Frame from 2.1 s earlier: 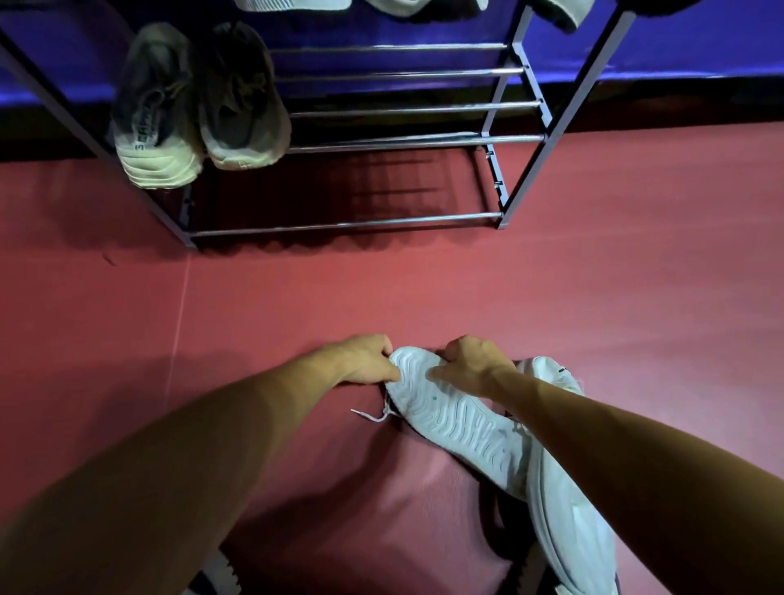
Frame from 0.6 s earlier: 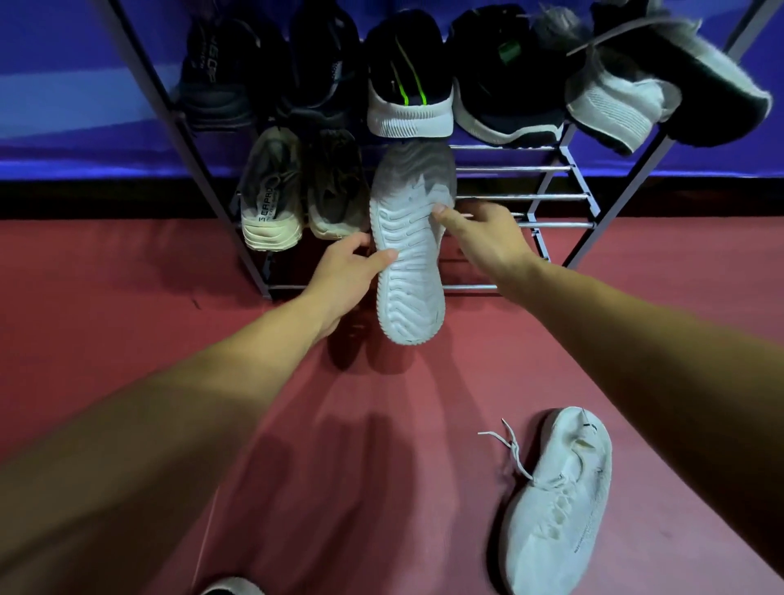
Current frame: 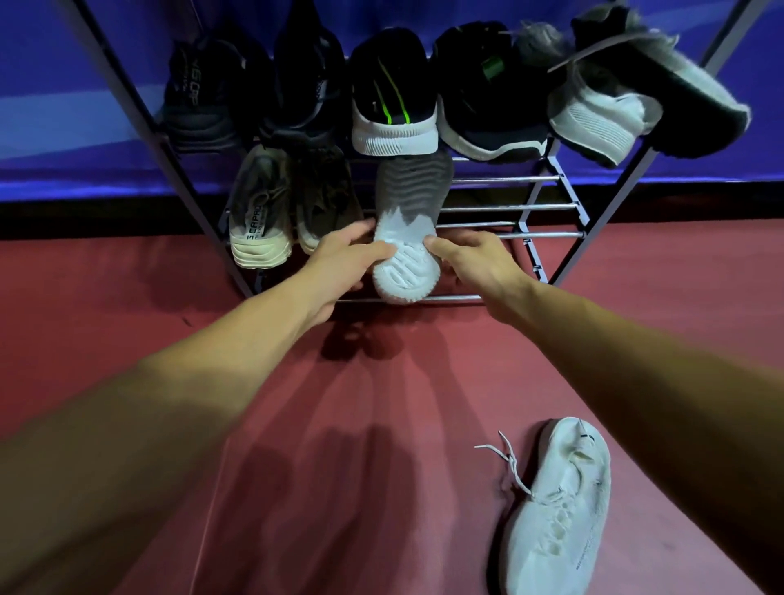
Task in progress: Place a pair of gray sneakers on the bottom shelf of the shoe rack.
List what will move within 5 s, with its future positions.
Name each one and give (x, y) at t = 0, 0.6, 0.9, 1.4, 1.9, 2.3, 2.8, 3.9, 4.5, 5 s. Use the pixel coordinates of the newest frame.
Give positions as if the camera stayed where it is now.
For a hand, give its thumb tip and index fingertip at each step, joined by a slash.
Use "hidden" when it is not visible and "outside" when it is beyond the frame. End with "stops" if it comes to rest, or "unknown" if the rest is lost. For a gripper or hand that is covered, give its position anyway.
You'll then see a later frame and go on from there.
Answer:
light gray sneaker: (409, 221) (397, 206) (390, 206) (397, 198) (421, 211) (402, 207) (402, 213) (400, 205) stops
light gray sneaker: (559, 513) (559, 513) (559, 513) (559, 513) (559, 513) (559, 513) (559, 513) (572, 526) (528, 416) (508, 288)
left hand: (395, 241)/(386, 220) (393, 205)/(382, 225) (396, 220)/(389, 241) (416, 214)/(399, 172) (400, 238)/(387, 245) (403, 230)/(389, 225) (402, 263)/(377, 239) (547, 504)/(536, 480) (496, 401)/(495, 380) (479, 275)/(476, 259)
right hand: (429, 240)/(421, 242) (416, 222)/(416, 220) (415, 219)/(412, 211) (416, 191)/(418, 222) (420, 232)/(423, 238) (422, 220)/(419, 221) (427, 252)/(426, 247) (583, 462)/(602, 447) (535, 350)/(543, 345) (518, 230)/(530, 249)

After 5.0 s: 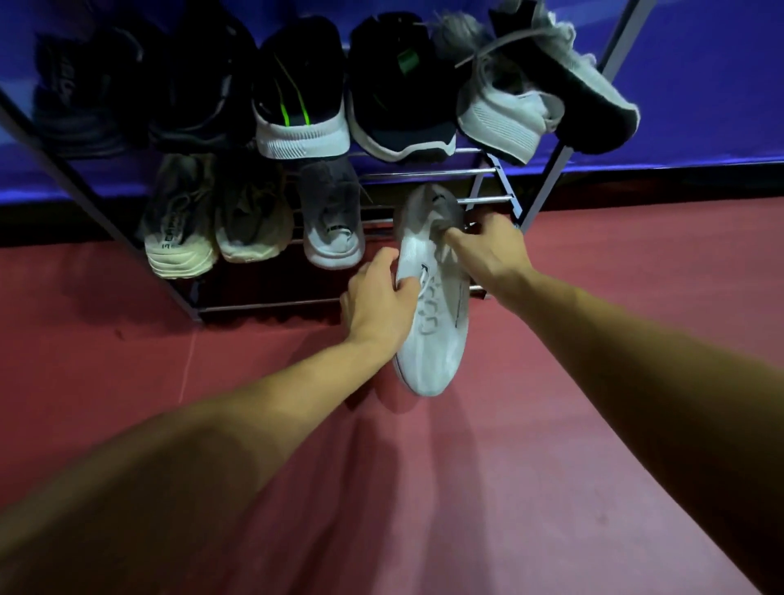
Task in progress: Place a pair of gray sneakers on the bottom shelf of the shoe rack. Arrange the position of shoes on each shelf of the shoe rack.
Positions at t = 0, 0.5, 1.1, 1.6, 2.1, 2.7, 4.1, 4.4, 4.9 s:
light gray sneaker: (431, 290) (412, 232) (403, 214) (401, 211) (392, 213) stops
left hand: (407, 277)/(405, 259) (385, 199)/(375, 203) (388, 198)/(378, 189) (384, 221)/(375, 197) (421, 266)/(409, 229) (195, 87)/(149, 44) outside unknown
right hand: (445, 229)/(459, 247) (436, 232)/(439, 254) (427, 242)/(423, 238) (426, 234)/(427, 238) (483, 231)/(476, 227) (339, 48)/outside outside outside outside

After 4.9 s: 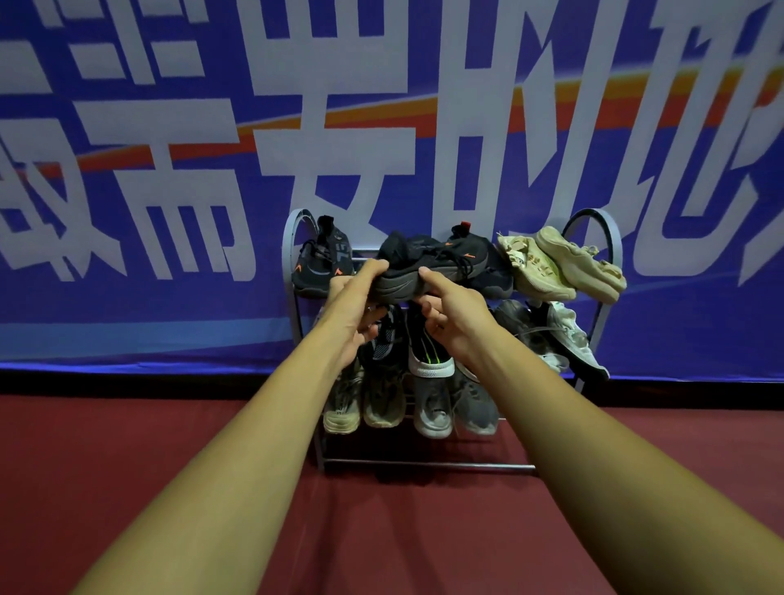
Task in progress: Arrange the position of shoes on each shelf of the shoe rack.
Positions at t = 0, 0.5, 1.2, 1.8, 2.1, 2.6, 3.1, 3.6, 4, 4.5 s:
black shoe with orange toe marks: (423, 265) (423, 263) (408, 264) (415, 265) (412, 258) (398, 257) (380, 250) (372, 261) (372, 260) (380, 264)
left hand: (388, 265)/(378, 278) (359, 253)/(368, 268) (386, 259)/(376, 271) (402, 273)/(380, 265) (399, 269)/(394, 270) (382, 275)/(374, 269) (369, 280)/(357, 268) (365, 280)/(344, 276) (371, 284)/(347, 272) (382, 298)/(356, 291)
right hand: (418, 273)/(415, 285) (453, 264)/(451, 278) (474, 277)/(467, 288) (463, 273)/(453, 283) (438, 273)/(438, 282) (406, 279)/(414, 276) (386, 279)/(399, 277) (379, 279)/(399, 282) (385, 293)/(397, 289) (417, 309)/(427, 312)

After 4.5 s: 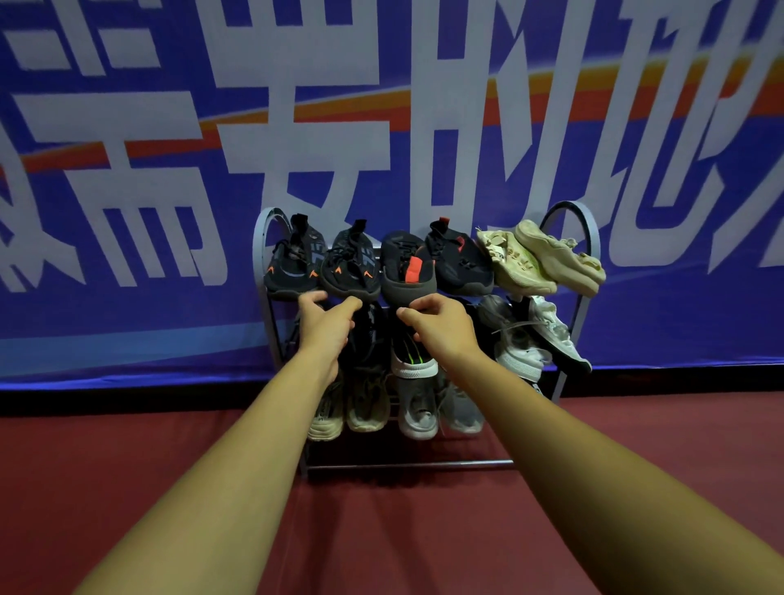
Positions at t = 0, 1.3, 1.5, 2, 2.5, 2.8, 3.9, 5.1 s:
black shoe with red heel tab: (407, 266) (410, 267) (409, 268) (404, 272) (416, 251) (424, 257) (432, 260) (432, 267)
left hand: (360, 298)/(332, 292) (411, 278)/(412, 296) (420, 275)/(423, 300) (413, 294)/(418, 305) (379, 276)/(384, 292) (369, 293)/(371, 308) (402, 251)/(390, 267) (438, 286)/(415, 267)
right hand: (397, 309)/(407, 311) (432, 313)/(432, 277) (433, 322)/(430, 285) (442, 312)/(445, 286) (454, 255)/(443, 263) (460, 255)/(444, 269) (472, 277)/(464, 283) (475, 291)/(479, 289)

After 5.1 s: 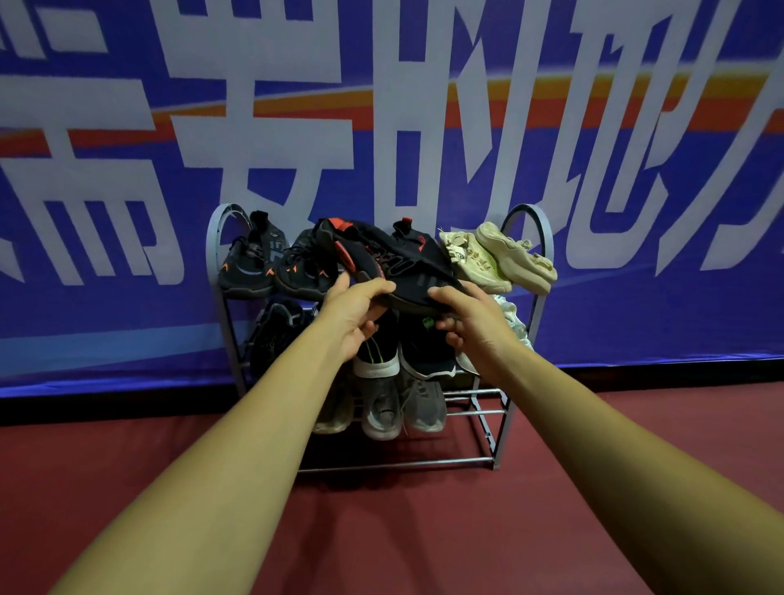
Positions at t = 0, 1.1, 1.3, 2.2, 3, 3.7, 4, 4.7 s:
black shoe with red heel tab: (390, 265) (368, 260) (367, 262) (367, 262) (359, 260) stops
beige sneaker with lime side stripe: (516, 258) (516, 258) (516, 258) (516, 258) (516, 258) (516, 258) (517, 254) (498, 257)
left hand: (394, 284)/(373, 265) (377, 284)/(347, 272) (370, 284)/(339, 267) (374, 282)/(346, 265) (447, 302)/(432, 281) (525, 272)/(512, 254) (525, 278)/(520, 268) (501, 252)/(499, 270)
right hand: (429, 288)/(435, 287) (383, 274)/(397, 276) (385, 275)/(394, 272) (396, 287)/(399, 287) (484, 312)/(495, 314) (537, 291)/(555, 285) (540, 275)/(534, 275) (526, 274)/(530, 256)

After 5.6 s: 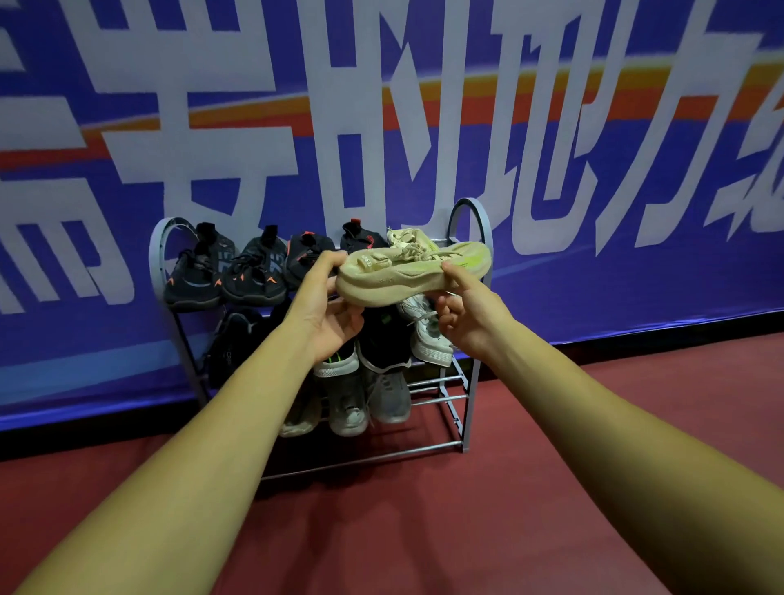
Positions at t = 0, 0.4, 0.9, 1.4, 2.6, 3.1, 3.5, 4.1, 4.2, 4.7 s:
beige sneaker with lime side stripe: (413, 271) (410, 265) (382, 260) (361, 256) (425, 254) (454, 245) (465, 246) stops
left hand: (356, 259)/(365, 280) (379, 268)/(373, 277) (383, 261)/(360, 262) (358, 260)/(348, 255) (430, 279)/(410, 255) (463, 269)/(432, 256) (471, 268)/(457, 252) (468, 272)/(444, 254) (468, 269)/(441, 253) (466, 281)/(448, 255)
right hand: (438, 264)/(433, 277) (423, 268)/(420, 278) (428, 274)/(425, 280) (434, 272)/(423, 281) (455, 277)/(452, 271) (481, 267)/(480, 262) (488, 268)/(493, 266) (488, 260)/(496, 263) (488, 260)/(493, 267) (492, 264)/(489, 274)

